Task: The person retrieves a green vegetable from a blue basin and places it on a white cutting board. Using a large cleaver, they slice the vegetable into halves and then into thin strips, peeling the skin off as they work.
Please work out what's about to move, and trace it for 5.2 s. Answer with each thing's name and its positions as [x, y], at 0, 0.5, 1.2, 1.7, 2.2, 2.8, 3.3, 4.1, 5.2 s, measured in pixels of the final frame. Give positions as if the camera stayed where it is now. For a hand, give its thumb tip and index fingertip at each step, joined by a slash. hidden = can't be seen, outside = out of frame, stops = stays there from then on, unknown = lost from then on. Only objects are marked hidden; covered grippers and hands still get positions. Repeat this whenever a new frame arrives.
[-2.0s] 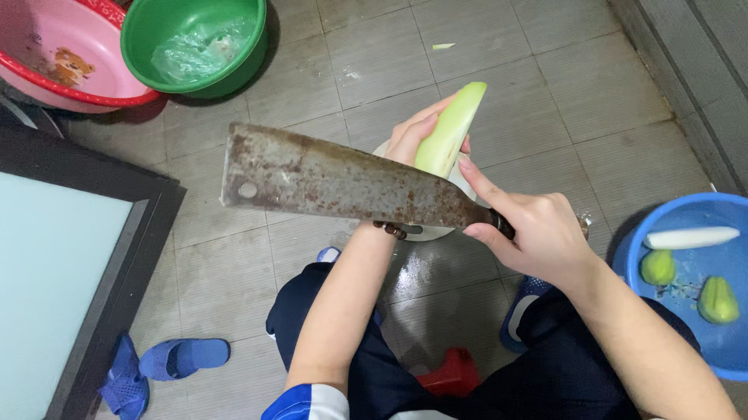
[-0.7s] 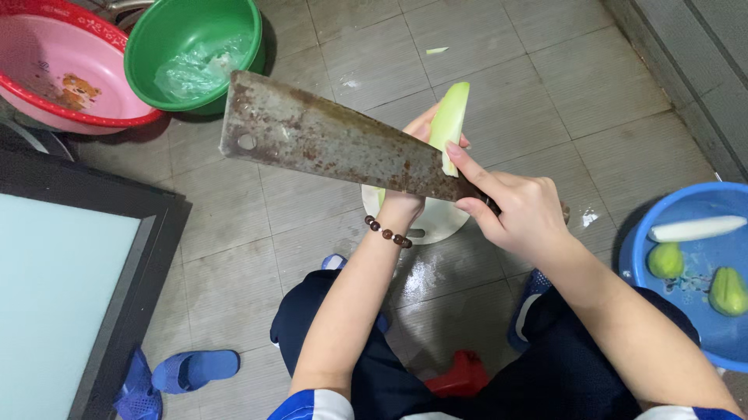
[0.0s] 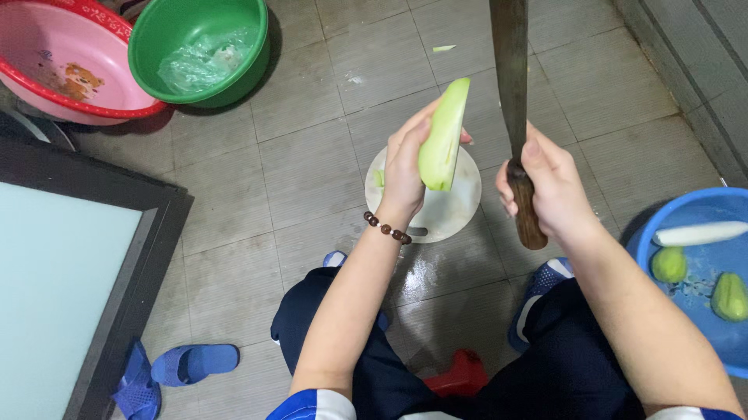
rusty cleaver with wooden handle: [514, 87] [488, 84] [469, 107] [472, 93] [393, 133] [376, 191] [371, 184] [375, 194] [370, 182]
pale green chayote wedge: [444, 138] [431, 123] [424, 116] [421, 117] [434, 104] [453, 126] [450, 123] [456, 130] [461, 128]
left hand: [425, 121]/[452, 94] [413, 107]/[435, 87] [406, 106]/[430, 87] [396, 106]/[425, 89] [409, 111]/[434, 83] [428, 121]/[466, 97] [425, 127]/[460, 102] [430, 139]/[465, 122] [435, 142]/[464, 129]
right hand: [530, 138]/[500, 113] [506, 111]/[494, 143] [485, 140]/[486, 124] [491, 143]/[517, 102] [474, 206]/[493, 128] [466, 231]/[459, 163] [461, 224]/[453, 165] [467, 224]/[457, 157] [467, 211]/[462, 146]

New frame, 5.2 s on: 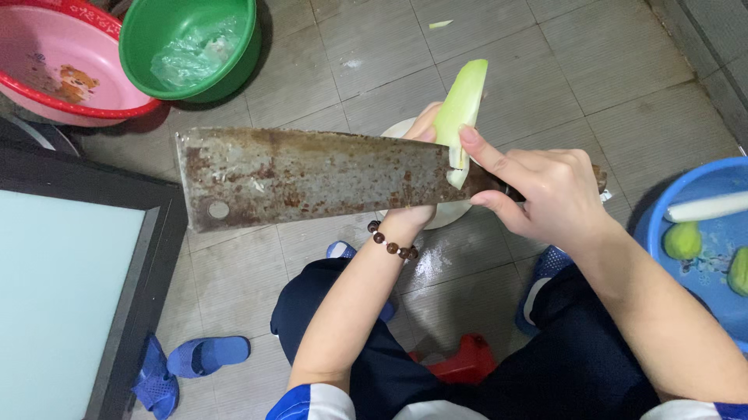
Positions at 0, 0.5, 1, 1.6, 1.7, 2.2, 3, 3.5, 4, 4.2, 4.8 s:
rusty cleaver with wooden handle: [365, 173] [364, 163] [419, 87] [496, 74] [489, 79] [481, 82] [467, 94] [484, 90] [448, 114] [440, 115] [439, 127]
pale green chayote wedge: [460, 112] [462, 113] [458, 122] [451, 119] [447, 118] [434, 98] [378, 104] [416, 107] [405, 104] [399, 109] [410, 110]
left hand: [432, 128]/[464, 113] [450, 130]/[474, 105] [428, 127]/[457, 107] [427, 120]/[460, 88] [424, 115]/[456, 83] [418, 93]/[438, 63] [368, 86]/[379, 77] [406, 91]/[418, 92] [381, 91]/[413, 95] [373, 96]/[409, 98] [388, 101]/[413, 89]
right hand: [467, 201]/[461, 132] [465, 194]/[464, 127] [489, 166]/[480, 115] [517, 99]/[491, 124] [509, 103]/[491, 136] [489, 132]/[498, 137] [486, 180]/[487, 174] [496, 173]/[497, 173] [480, 229]/[481, 220] [473, 231]/[474, 221] [473, 238]/[475, 230]

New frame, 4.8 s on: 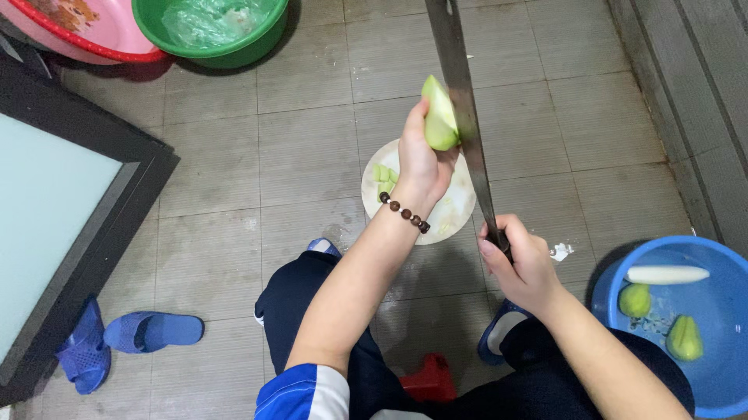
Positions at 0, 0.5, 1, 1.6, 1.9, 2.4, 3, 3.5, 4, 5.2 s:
rusty cleaver with wooden handle: [470, 134] [460, 136] [460, 129] [429, 193] [426, 202] [424, 206] [420, 226] [421, 226] [469, 124] [424, 188]
pale green chayote wedge: [439, 114] [450, 122] [439, 122] [419, 198] [419, 203] [421, 207] [414, 211] [401, 214] [418, 135] [499, 141]
left hand: [421, 101]/[445, 96] [432, 101]/[457, 105] [433, 109]/[461, 114] [399, 196]/[397, 196] [415, 213]/[412, 201] [412, 210]/[415, 204] [408, 209]/[412, 203] [403, 215]/[399, 206] [401, 116]/[416, 107] [509, 96]/[544, 107]
right hand: [482, 242]/[484, 236] [477, 236]/[482, 228] [468, 218]/[471, 216] [430, 224]/[431, 233] [426, 232]/[427, 241] [424, 233]/[427, 242] [422, 252]/[426, 258] [423, 252]/[426, 259] [477, 174]/[471, 180] [503, 232]/[529, 165]

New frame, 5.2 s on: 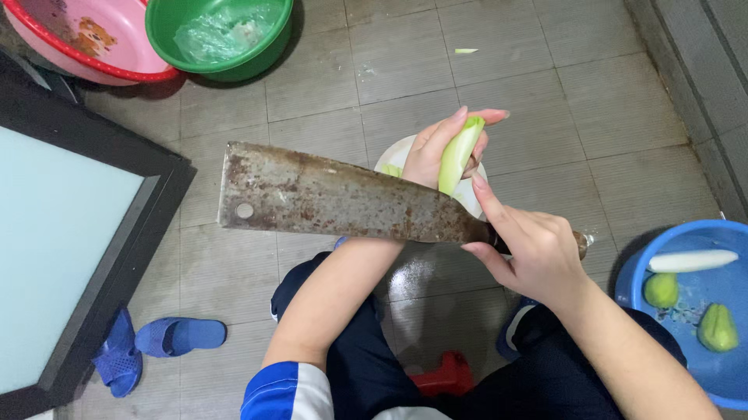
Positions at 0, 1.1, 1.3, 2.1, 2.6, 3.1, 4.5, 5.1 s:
rusty cleaver with wooden handle: [380, 205] [396, 184] [397, 177] [487, 93] [525, 112] [504, 115] [506, 129] [439, 172]
pale green chayote wedge: [458, 154] [479, 162] [479, 158] [463, 177] [424, 139] [412, 144] [433, 124] [401, 163]
left hand: [462, 110]/[502, 117] [489, 130]/[521, 145] [486, 127]/[518, 142] [466, 134]/[485, 145] [410, 104]/[433, 120] [400, 132]/[399, 129] [422, 134]/[414, 123] [396, 163]/[388, 156]
right hand: [461, 245]/[477, 180] [478, 229]/[485, 178] [478, 226]/[482, 178] [527, 179]/[535, 132] [536, 139]/[537, 121] [512, 133]/[507, 124] [503, 169]/[530, 132] [438, 211]/[458, 187]

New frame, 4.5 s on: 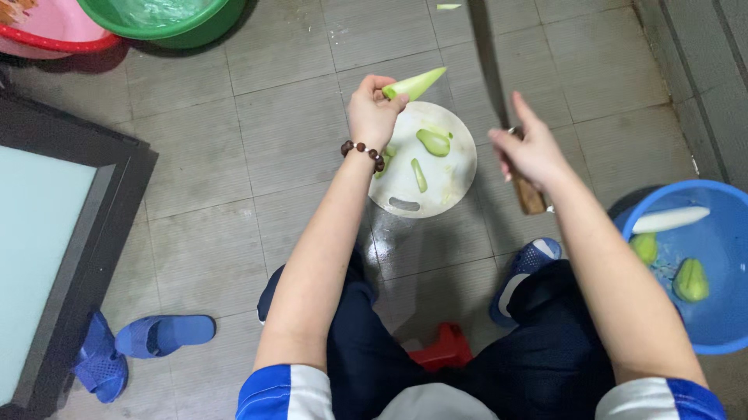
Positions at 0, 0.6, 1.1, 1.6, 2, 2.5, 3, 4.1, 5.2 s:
rusty cleaver with wooden handle: [496, 87] [422, 138] [406, 166] [403, 171] [403, 178] [404, 180] [460, 139] [492, 19] [403, 134]
pale green chayote wedge: [415, 85] [377, 111] [384, 117] [388, 119] [389, 120] [384, 101] [384, 108] stops
narrow green chayote slice: [418, 175] [418, 175] [418, 175] [418, 175] [418, 175] [418, 175] [418, 183] [428, 83] [486, 41]
left hand: [405, 96]/[395, 85] [375, 130]/[366, 123] [382, 152]/[380, 144] [384, 158]/[381, 152] [384, 160]/[382, 154] [381, 146]/[380, 137] [407, 192]/[409, 189] [395, 40]/[436, 49] [459, 16]/outside
right hand: [493, 132]/[520, 89] [423, 179]/[442, 153] [409, 185]/[409, 193] [408, 191]/[405, 203] [408, 196]/[407, 209] [411, 200]/[405, 213] [457, 173]/[446, 185] [522, 125]/[517, 77] [499, 180]/[505, 113]

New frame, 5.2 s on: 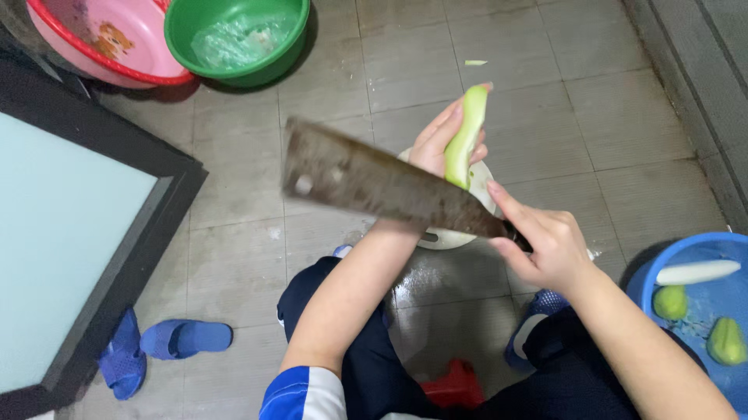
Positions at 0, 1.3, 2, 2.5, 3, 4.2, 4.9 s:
rusty cleaver with wooden handle: [409, 194] [432, 209] [427, 215] [431, 214] [431, 214] [433, 185] [461, 158]
narrow green chayote slice: [465, 136] [526, 147] [521, 152] [531, 156] [534, 156] [531, 145] [513, 136]
left hand: [460, 107]/[486, 88] [523, 125]/[548, 111] [517, 127]/[544, 113] [529, 133]/[559, 118] [527, 136]/[557, 117] [516, 128]/[537, 109] [497, 123]/[509, 98]
right hand: [491, 239]/[494, 184] [511, 245]/[506, 180] [514, 249]/[507, 187] [521, 258]/[512, 184] [520, 253]/[516, 183] [515, 235]/[516, 179] [511, 225]/[517, 175]

